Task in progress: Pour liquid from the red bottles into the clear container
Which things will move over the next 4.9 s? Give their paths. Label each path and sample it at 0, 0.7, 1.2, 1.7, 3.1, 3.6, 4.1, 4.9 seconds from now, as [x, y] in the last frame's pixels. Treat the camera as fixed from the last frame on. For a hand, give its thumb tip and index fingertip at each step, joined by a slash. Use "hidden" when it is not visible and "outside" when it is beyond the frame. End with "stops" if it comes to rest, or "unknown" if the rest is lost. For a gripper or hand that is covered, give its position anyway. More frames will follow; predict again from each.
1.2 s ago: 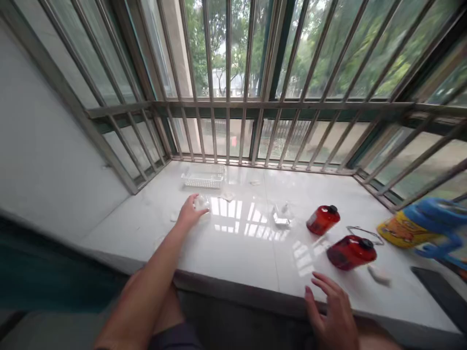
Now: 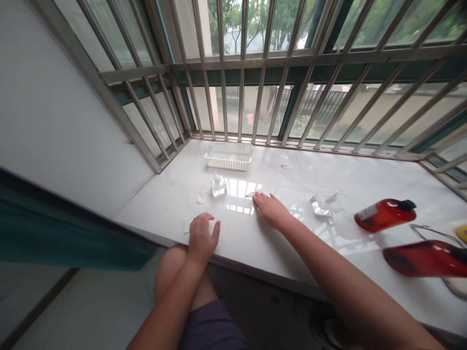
white tissue: [255, 195] [327, 243] [305, 259] [272, 256] [279, 215] [279, 232] [238, 221] [233, 237]
left hand: [217, 223]/[214, 220] [218, 221]/[215, 222] [219, 221]/[216, 221] [219, 220]/[215, 222] [226, 227]/[223, 221] [224, 227]/[224, 229] [224, 228]/[225, 229] [210, 222]/[211, 221]
right hand: [259, 208]/[253, 197] [329, 256]/[333, 242] [316, 293]/[304, 262] [279, 282]/[272, 252] [276, 228]/[276, 213] [287, 252]/[280, 232] [244, 237]/[235, 222] [241, 260]/[227, 242]

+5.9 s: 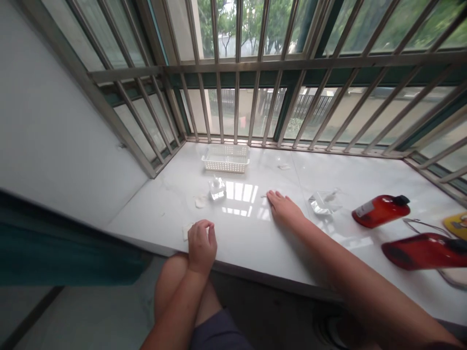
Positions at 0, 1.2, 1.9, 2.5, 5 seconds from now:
white tissue: [268, 195] [250, 247] [263, 249] [235, 227] [354, 276]
left hand: [212, 227]/[213, 226] [213, 226]/[213, 225] [213, 226]/[213, 225] [200, 222]/[199, 220] outside/[260, 349]
right hand: [275, 206]/[267, 196] [261, 267]/[243, 249] [271, 265]/[255, 247] [232, 242]/[223, 228] [357, 288]/[341, 264]

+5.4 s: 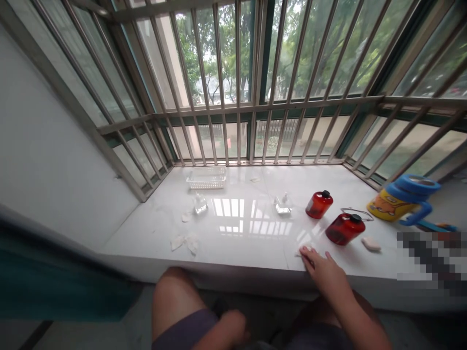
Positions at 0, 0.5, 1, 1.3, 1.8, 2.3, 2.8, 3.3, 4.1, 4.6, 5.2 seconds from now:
clear square container: [201, 206] [201, 206] [201, 206] [201, 206] [204, 200] [235, 218] [278, 224] [297, 226] [297, 226] [297, 226] [292, 221]
clear square container: [282, 206] [282, 206] [282, 206] [282, 206] [282, 206] [282, 206] [282, 206] [282, 202] [249, 214] [220, 222] [222, 229]
red bottle: [318, 204] [318, 204] [318, 204] [318, 204] [318, 204] [318, 204] [318, 204] [318, 204] [312, 201] [265, 210] [260, 216]
red bottle: [344, 228] [344, 228] [344, 228] [344, 228] [344, 228] [319, 226] [312, 224] [343, 216] stops
white tissue: [301, 253] [304, 243] [237, 189] stops
black bottle cap: [325, 193] [325, 193] [325, 193] [325, 193] [325, 193] [325, 193] [325, 193] [325, 193] [319, 190] [266, 201] [261, 207]
white pump dispenser top: [285, 197] [285, 197] [285, 197] [285, 197] [285, 197] [285, 197] [285, 197] [285, 194] [250, 207] [219, 214] [221, 221]
right hand: [307, 258]/[299, 250] [306, 245]/[307, 244] [245, 210]/[246, 198] [263, 247]/[258, 246] [355, 242]/[366, 232] [314, 220]/[326, 214] [307, 225]/[318, 213] [352, 217]/[371, 201] [312, 191]/[317, 190] [268, 203]/[263, 198] [296, 225]/[300, 214]

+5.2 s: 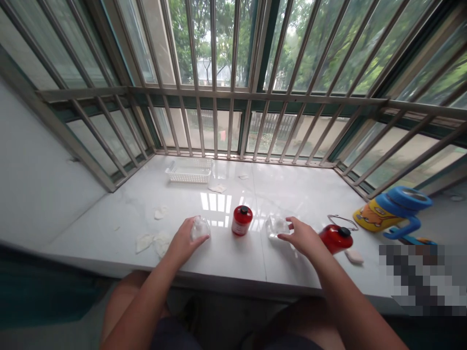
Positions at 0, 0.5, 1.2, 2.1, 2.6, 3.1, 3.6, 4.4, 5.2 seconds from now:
clear square container: [277, 228] [269, 214] stops
red bottle: [242, 221] [242, 221] [242, 221] [245, 235] stops
red bottle: [335, 239] [321, 236] [298, 213] stops
black bottle cap: [244, 210] [244, 210] [244, 210] [249, 226] stops
right hand: [280, 232]/[285, 220] [315, 226]/[333, 214] [262, 214]/[267, 201] [241, 227]/[246, 222] [239, 227]/[246, 220] [240, 227]/[245, 220] stops

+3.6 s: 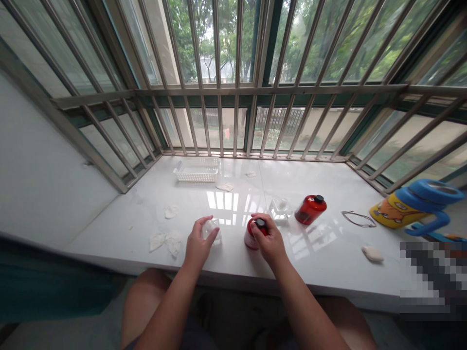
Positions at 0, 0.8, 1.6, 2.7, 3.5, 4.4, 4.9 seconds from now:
clear square container: [211, 232] [211, 232] [211, 233] [211, 236] [211, 236] [266, 253] [298, 237]
black bottle cap: [260, 224] [260, 223] [260, 223] [244, 244] [232, 247] hidden hidden
white pump dispenser top: [209, 226] [210, 224] [207, 226] [174, 216] [182, 230] stops
left hand: [216, 228]/[211, 219] [219, 236]/[211, 224] [217, 232]/[207, 223] [185, 217]/[178, 210] [207, 238]/[202, 216] [279, 277]/[257, 232] [270, 245]/[255, 212]
right hand: [253, 225]/[253, 220] [254, 225]/[252, 219] [254, 224]/[253, 219] [235, 245]/[241, 248] [229, 248]/[237, 253] [256, 265]/[277, 240] [286, 242]/[304, 227]

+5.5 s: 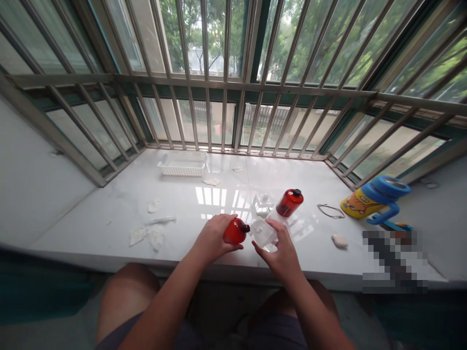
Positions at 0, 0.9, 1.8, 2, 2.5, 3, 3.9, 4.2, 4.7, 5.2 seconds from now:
right hand: [258, 241]/[266, 221] [269, 243]/[261, 218] [270, 241]/[258, 217] [272, 241]/[258, 217] [273, 240]/[257, 217] [274, 239]/[257, 216] [272, 237]/[256, 215] [273, 236]/[256, 215] [273, 234]/[256, 213] [273, 232]/[255, 213]

